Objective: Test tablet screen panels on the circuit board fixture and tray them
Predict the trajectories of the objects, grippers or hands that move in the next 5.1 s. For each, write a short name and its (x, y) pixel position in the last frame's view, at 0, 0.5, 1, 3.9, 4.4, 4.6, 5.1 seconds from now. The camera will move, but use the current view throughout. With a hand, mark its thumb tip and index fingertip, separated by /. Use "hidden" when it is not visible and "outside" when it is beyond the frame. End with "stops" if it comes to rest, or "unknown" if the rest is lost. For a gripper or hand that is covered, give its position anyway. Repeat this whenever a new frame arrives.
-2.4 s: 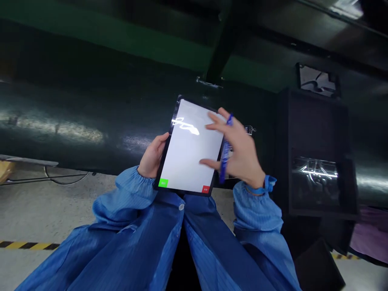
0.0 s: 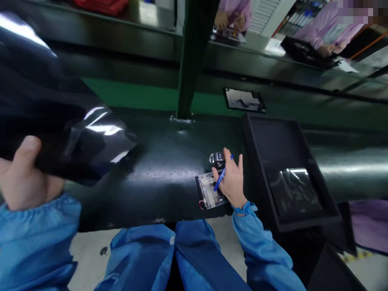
tablet screen panel with clear film: (293, 191) (293, 191) (293, 191) hidden (167, 179) (166, 176) (163, 175)
black foam tray: (287, 170) (287, 170) (277, 173) outside stops
blue pen: (222, 174) (255, 194) (304, 245) (292, 279) (225, 237) (192, 214) (190, 209)
right hand: (215, 167)/(225, 148) (247, 178)/(258, 163) (305, 228)/(318, 240) (293, 256)/(282, 248) (191, 208)/(198, 217) (164, 200)/(175, 207) (168, 197)/(176, 207)

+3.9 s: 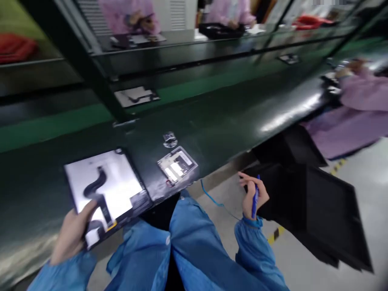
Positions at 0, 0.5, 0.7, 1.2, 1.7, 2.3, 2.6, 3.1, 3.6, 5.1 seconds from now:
tablet screen panel with clear film: hidden (124, 175) (121, 173) (116, 173) (122, 172) stops
blue pen: (255, 198) (176, 190) (150, 190) (150, 187) (130, 155) (147, 166) (154, 175) (176, 164) (176, 170) (176, 170)
right hand: (250, 181)/(244, 180) (145, 185)/(156, 189) (122, 192)/(136, 193) (131, 190)/(138, 193) (118, 154)/(116, 154) (121, 179)/(143, 168) (133, 188)/(154, 178) (164, 163)/(162, 160) (165, 164)/(162, 163) (164, 165)/(162, 164)

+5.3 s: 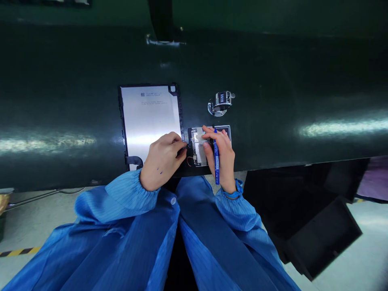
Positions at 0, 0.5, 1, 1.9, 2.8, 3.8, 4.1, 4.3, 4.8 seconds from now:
tablet screen panel with clear film: (150, 127) (150, 127) (150, 127) (150, 127) (152, 134) (147, 135) (147, 135) (148, 136) (151, 130)
blue pen: (216, 157) (217, 157) (217, 157) (206, 153) (204, 163) (233, 156) (225, 150) (225, 151) (206, 148)
left hand: (182, 147)/(186, 147) (182, 146)/(186, 147) (182, 147)/(186, 147) (184, 147)/(187, 149) (84, 124)/(124, 131) (104, 126)/(136, 125) (106, 132)/(106, 127) (110, 135)/(106, 127) (104, 125)/(122, 119)
right hand: (205, 142)/(201, 139) (205, 142)/(201, 139) (205, 142)/(201, 139) (196, 141)/(199, 132) (190, 145)/(184, 127) (216, 129)/(213, 113) (222, 133)/(218, 136) (218, 134)/(216, 139) (191, 134)/(212, 98)

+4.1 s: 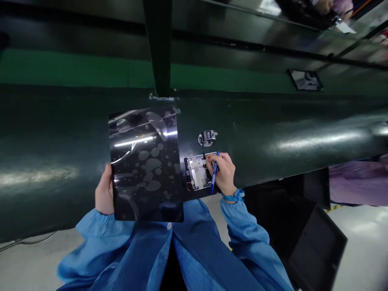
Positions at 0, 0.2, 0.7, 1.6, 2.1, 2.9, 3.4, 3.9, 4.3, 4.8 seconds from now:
tablet screen panel with clear film: (146, 165) (148, 165) (152, 162) (156, 160) (160, 173) (154, 174) (167, 183) (165, 186) (170, 186) (167, 181)
blue pen: (215, 173) (215, 174) (201, 175) (205, 166) (214, 198) (247, 230) (202, 166) (210, 131) (203, 130) (208, 128)
left hand: (112, 167)/(110, 161) (115, 169)/(110, 162) (115, 162)/(129, 155) (114, 165)/(126, 154) (109, 184)/(128, 169) (97, 191)/(119, 174) (125, 189)/(143, 175) (130, 175)/(145, 169) (129, 173)/(141, 169) (131, 168)/(145, 165)
right hand: (210, 160)/(208, 162) (208, 161)/(206, 165) (189, 165)/(201, 139) (188, 152)/(196, 131) (189, 176)/(194, 181) (207, 211)/(213, 213) (165, 173)/(170, 117) (193, 120)/(186, 102) (187, 121)/(181, 110) (193, 118)/(185, 109)

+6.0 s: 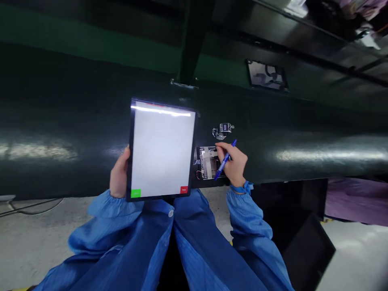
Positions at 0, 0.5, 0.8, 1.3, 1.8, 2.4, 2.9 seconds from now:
tablet screen panel with clear film: (162, 150) (159, 150) (159, 150) (158, 151) (125, 136) outside (44, 4)
blue pen: (226, 160) (225, 163) (222, 164) (206, 165) (230, 150) (245, 147) (256, 179)
left hand: (132, 149)/(141, 145) (125, 150)/(132, 147) (126, 151)/(131, 148) (127, 150)/(136, 146) (90, 135)/(104, 130) (38, 15)/outside (56, 19)/(56, 5)
right hand: (220, 149)/(215, 146) (221, 153)/(217, 152) (220, 152)/(216, 152) (204, 164)/(206, 160) (225, 141)/(231, 124) (242, 135)/(250, 121) (258, 166)/(263, 162)

